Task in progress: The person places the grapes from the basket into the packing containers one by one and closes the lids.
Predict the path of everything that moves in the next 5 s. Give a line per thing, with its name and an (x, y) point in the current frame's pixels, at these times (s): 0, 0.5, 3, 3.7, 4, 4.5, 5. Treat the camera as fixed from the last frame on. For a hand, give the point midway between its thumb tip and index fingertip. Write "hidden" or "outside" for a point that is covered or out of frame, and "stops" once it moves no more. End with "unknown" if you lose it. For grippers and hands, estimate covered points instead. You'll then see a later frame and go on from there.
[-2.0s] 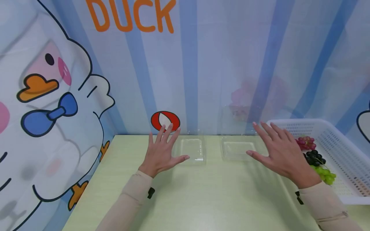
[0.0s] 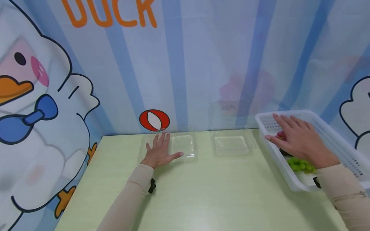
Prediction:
bunch of black grapes: (284, 152) (284, 152) (287, 148) (288, 146) stops
right hand: (263, 126) (269, 126) (283, 145) stops

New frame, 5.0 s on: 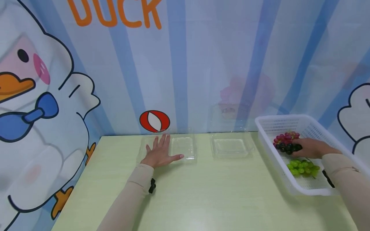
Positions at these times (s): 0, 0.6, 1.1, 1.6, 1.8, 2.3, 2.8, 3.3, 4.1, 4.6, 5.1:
bunch of black grapes: (289, 148) (289, 142) (284, 137) (276, 131) (272, 129) (260, 125) (249, 124) (237, 124) (213, 126) (203, 128) (193, 128)
right hand: (283, 147) (281, 139) (278, 136) (270, 134) (265, 132) (255, 127) (245, 125) (234, 126) (213, 128) (204, 130) (193, 132)

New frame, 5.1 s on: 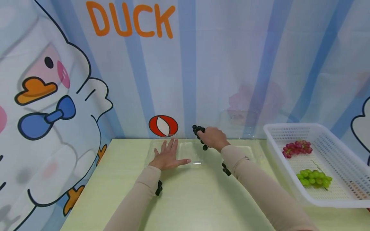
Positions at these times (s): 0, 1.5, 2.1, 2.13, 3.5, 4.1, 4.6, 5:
bunch of black grapes: (200, 133) (182, 149) stops
right hand: (201, 136) (184, 145) (183, 151) (182, 151) (200, 131) (215, 128) (228, 126) (238, 126)

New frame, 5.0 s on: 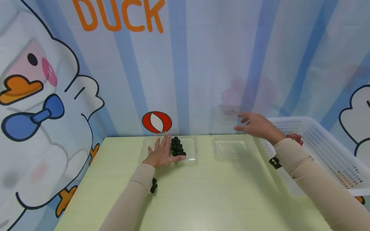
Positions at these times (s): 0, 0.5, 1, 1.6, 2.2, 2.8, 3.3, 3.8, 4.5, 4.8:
bunch of red grapes: (294, 139) (294, 139) (294, 139) (294, 139) (294, 139) (275, 143) (275, 142) (273, 142) (272, 141) (273, 138)
right hand: (231, 122) (239, 122) (255, 125) (267, 133) (274, 140) (279, 142) (280, 141) (279, 143) (278, 146) (276, 145)

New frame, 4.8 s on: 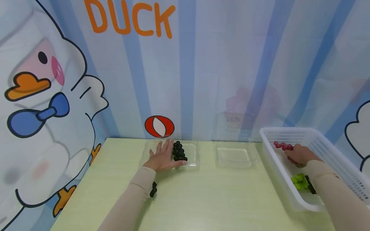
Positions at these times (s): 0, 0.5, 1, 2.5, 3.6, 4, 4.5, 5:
bunch of red grapes: (287, 149) (284, 145) (282, 142) (245, 132) (214, 136) (205, 138) (197, 139) (193, 141)
right hand: (280, 154) (274, 148) (271, 144) (238, 134) (209, 137) (201, 139) (195, 141) (192, 142)

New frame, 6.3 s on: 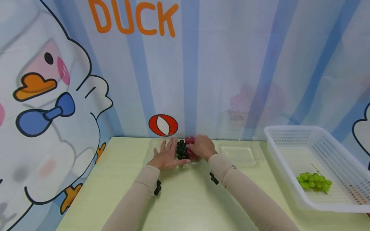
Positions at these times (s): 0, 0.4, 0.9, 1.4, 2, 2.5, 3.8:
right hand: (190, 147) (192, 146) (192, 147) (192, 146) (192, 144) (199, 134) (200, 133)

